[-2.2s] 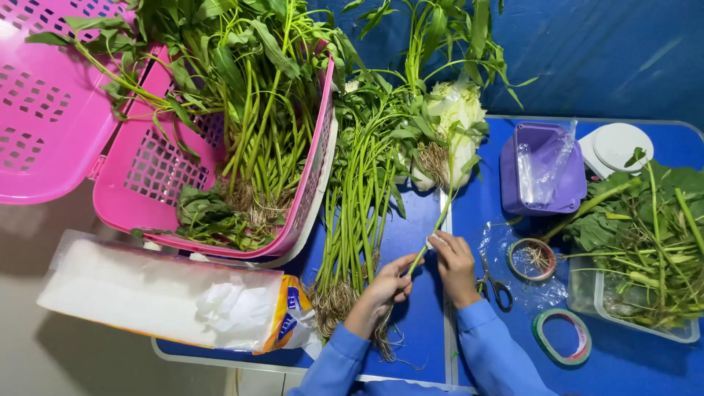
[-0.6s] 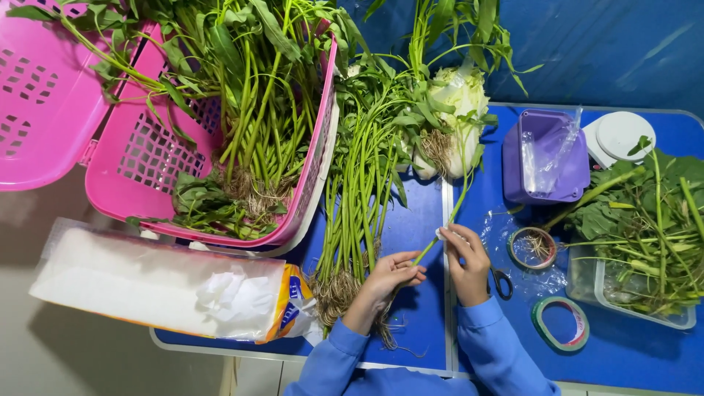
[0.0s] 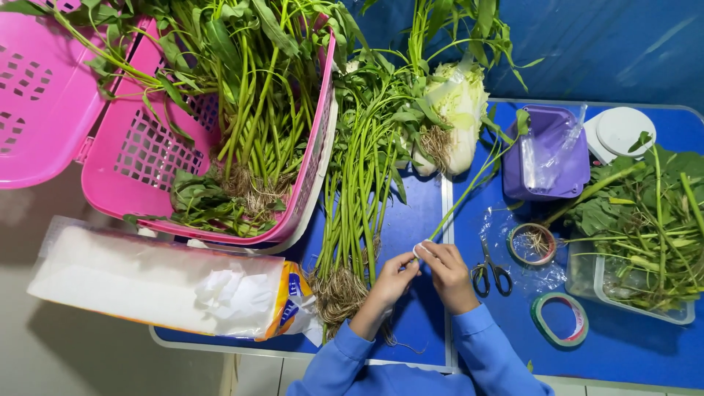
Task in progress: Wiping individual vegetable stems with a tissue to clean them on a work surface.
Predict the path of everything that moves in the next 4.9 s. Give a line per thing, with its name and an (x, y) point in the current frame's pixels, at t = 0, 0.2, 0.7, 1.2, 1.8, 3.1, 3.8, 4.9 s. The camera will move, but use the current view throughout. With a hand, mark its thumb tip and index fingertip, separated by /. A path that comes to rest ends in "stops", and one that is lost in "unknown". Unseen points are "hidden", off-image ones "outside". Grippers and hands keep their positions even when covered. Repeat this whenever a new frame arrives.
crumpled white tissue: (418, 251) (436, 232) (441, 237) (443, 236) (437, 244) (428, 252) (434, 244) (458, 258)
thin water spinach stem with roots: (449, 213) (446, 213) (439, 212) (439, 212) (436, 214) (446, 219) (449, 216) (430, 220)
left hand: (418, 263)/(422, 254) (418, 264)/(420, 254) (421, 266)/(421, 252) (423, 267)/(423, 253) (422, 268)/(419, 250) (420, 283)/(417, 264) (412, 272)/(420, 256) (410, 277)/(408, 253)
right hand: (430, 255)/(415, 249) (450, 236)/(434, 228) (445, 241)/(430, 234) (444, 238)/(429, 235) (439, 247)/(426, 241) (437, 252)/(432, 245) (441, 241)/(436, 237) (475, 233)/(449, 233)

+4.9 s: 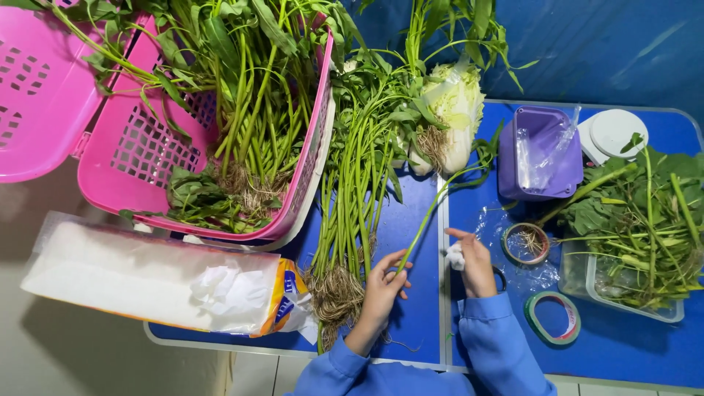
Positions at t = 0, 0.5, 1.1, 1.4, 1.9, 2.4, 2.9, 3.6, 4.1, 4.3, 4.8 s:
crumpled white tissue: (454, 256) (473, 217) (490, 225) (476, 272) (452, 285) (447, 289) (455, 268) (424, 242) (431, 229) (440, 221) (440, 217)
thin water spinach stem with roots: (428, 218) (467, 217) stops
thick water spinach stem with roots: hidden hidden hidden hidden hidden (384, 180) (425, 198) (432, 203) (430, 204) stops
left hand: (407, 274)/(405, 251) (430, 290)/(441, 265) (420, 259)/(419, 245) (364, 216)/(350, 211) (369, 217)/(353, 187) (382, 214)/(382, 178) (413, 226)/(422, 210) (416, 265)/(418, 235) (413, 264)/(418, 235) (406, 261)/(412, 233) (402, 261)/(411, 235)
right hand: (471, 231)/(446, 231) (474, 198)/(486, 184) (477, 219)/(494, 202) (466, 259)/(463, 247) (448, 270)/(439, 265) (442, 273)/(433, 268) (462, 256)/(456, 248) (420, 245)/(409, 242) (430, 227)/(420, 224) (442, 221)/(435, 219) (441, 217)/(433, 214)

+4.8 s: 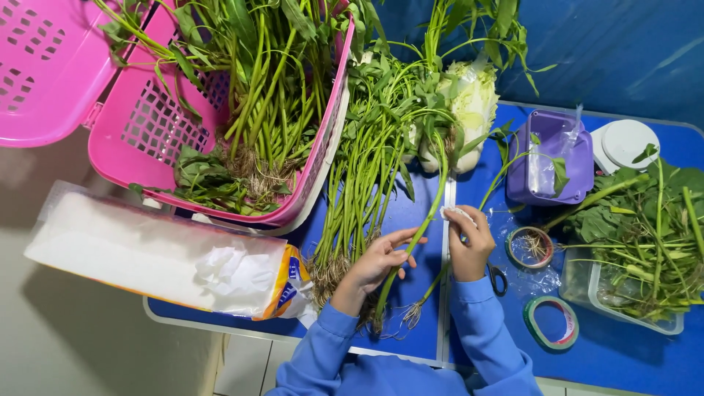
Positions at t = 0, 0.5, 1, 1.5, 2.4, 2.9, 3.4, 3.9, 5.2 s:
crumpled white tissue: (452, 215) (430, 233) (430, 242) (451, 244) (475, 282) (486, 298) (501, 300) (503, 284) (465, 284)
thick water spinach stem with roots: (439, 197) (430, 198) (441, 199) (435, 198) (409, 199) (412, 200) stops
black-handled scissors: (494, 274) (494, 274) (494, 274) (494, 274) (486, 266) (489, 270) (500, 270) (489, 255) (481, 245)
left hand: (411, 257)/(420, 231) (410, 253)/(413, 227) (423, 259)/(419, 235) (413, 244)/(412, 231) (400, 239)/(409, 234) (402, 241)/(410, 236) stops
right hand: (453, 214)/(445, 211) (430, 232)/(419, 234) (430, 242)/(419, 243) (440, 237)/(442, 237) (479, 277)/(490, 267) (488, 281)/(497, 269) (497, 283)/(503, 262) (506, 265)/(499, 256) (486, 269)/(511, 234)

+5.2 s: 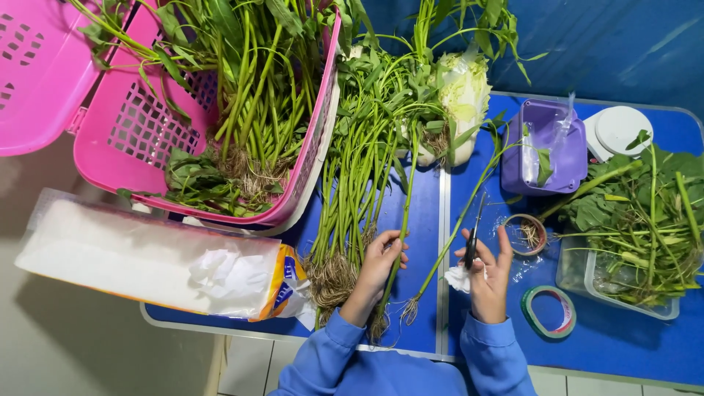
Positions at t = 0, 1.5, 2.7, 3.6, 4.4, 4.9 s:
crumpled white tissue: (460, 277) (410, 317) (455, 298) (422, 289) (424, 291) (443, 275)
thick water spinach stem with roots: (408, 197) (405, 200) (407, 200) (423, 200) stops
black-handled scissors: (473, 238) (416, 277) (467, 258) (425, 247) (431, 249) (435, 247)
left hand: (398, 240)/(405, 234) (409, 243)/(406, 234) (406, 242)/(403, 233) (418, 249)/(412, 236) stops
right hand: (480, 261)/(504, 226) (414, 280)/(417, 259) (466, 266)/(470, 254) (420, 260)/(432, 238) (429, 259)/(437, 239) (422, 263)/(439, 239)

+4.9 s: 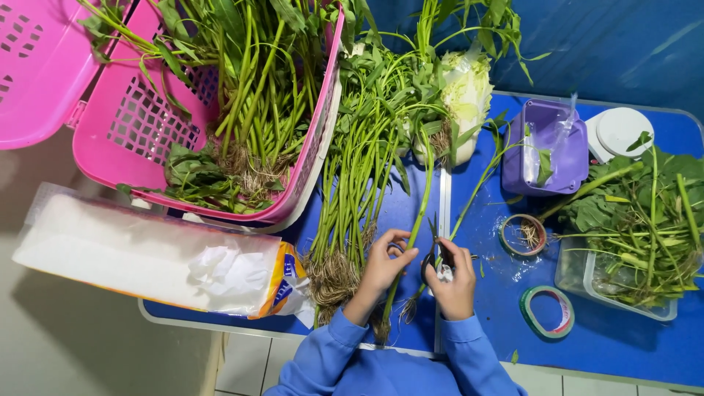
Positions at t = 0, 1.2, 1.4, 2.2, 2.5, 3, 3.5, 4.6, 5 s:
crumpled white tissue: (443, 274) (439, 280) (442, 270) (442, 275) (440, 284) (439, 280) hidden (472, 282) (493, 280)
thick water spinach stem with roots: (426, 198) (427, 198) (427, 198) (424, 198) (410, 197) (396, 200) (401, 200) (412, 200) (432, 201)
black-handled scissors: (436, 246) (440, 245) (432, 244) (436, 245) (451, 251) (433, 253) (415, 257) (481, 251) (489, 256)
left hand: (417, 249)/(411, 236) (413, 245)/(410, 235) (413, 245)/(412, 235) (411, 245)/(412, 235) (400, 237)/(406, 230) (396, 234)/(404, 230) (395, 237)/(399, 231) (404, 251)/(406, 225) (415, 261)/(410, 238)
right hand: (422, 262)/(440, 238) (429, 258)/(443, 235) (425, 262)/(435, 236) (435, 257)/(439, 236) (442, 256)/(460, 235) (426, 265)/(439, 241) (418, 270)/(420, 246) (497, 250)/(471, 240) (502, 264)/(484, 254)

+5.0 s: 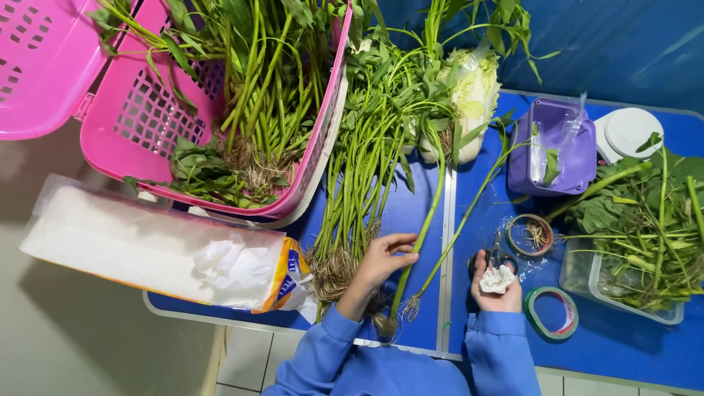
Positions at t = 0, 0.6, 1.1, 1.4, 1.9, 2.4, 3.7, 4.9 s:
crumpled white tissue: (496, 279) (504, 289) (495, 290) (462, 293) (422, 272) (423, 251) (442, 234) (426, 237)
thick water spinach stem with roots: (437, 198) (436, 198) (447, 203) (449, 204) (454, 205) (442, 203) (446, 205) (421, 205)
left hand: (419, 258)/(414, 235) (413, 249)/(416, 239) (420, 278)/(429, 240) (419, 290)/(431, 235) (420, 279)/(426, 255) (417, 281)/(421, 251) (408, 260)/(419, 252) (411, 269)/(408, 250)
right hand: (506, 263)/(488, 253) (513, 286)/(508, 272) (504, 289)/(515, 280) (475, 274)/(479, 257) (425, 281)/(413, 269) (436, 254)/(421, 251) (453, 235)/(442, 231) (434, 242)/(422, 238)

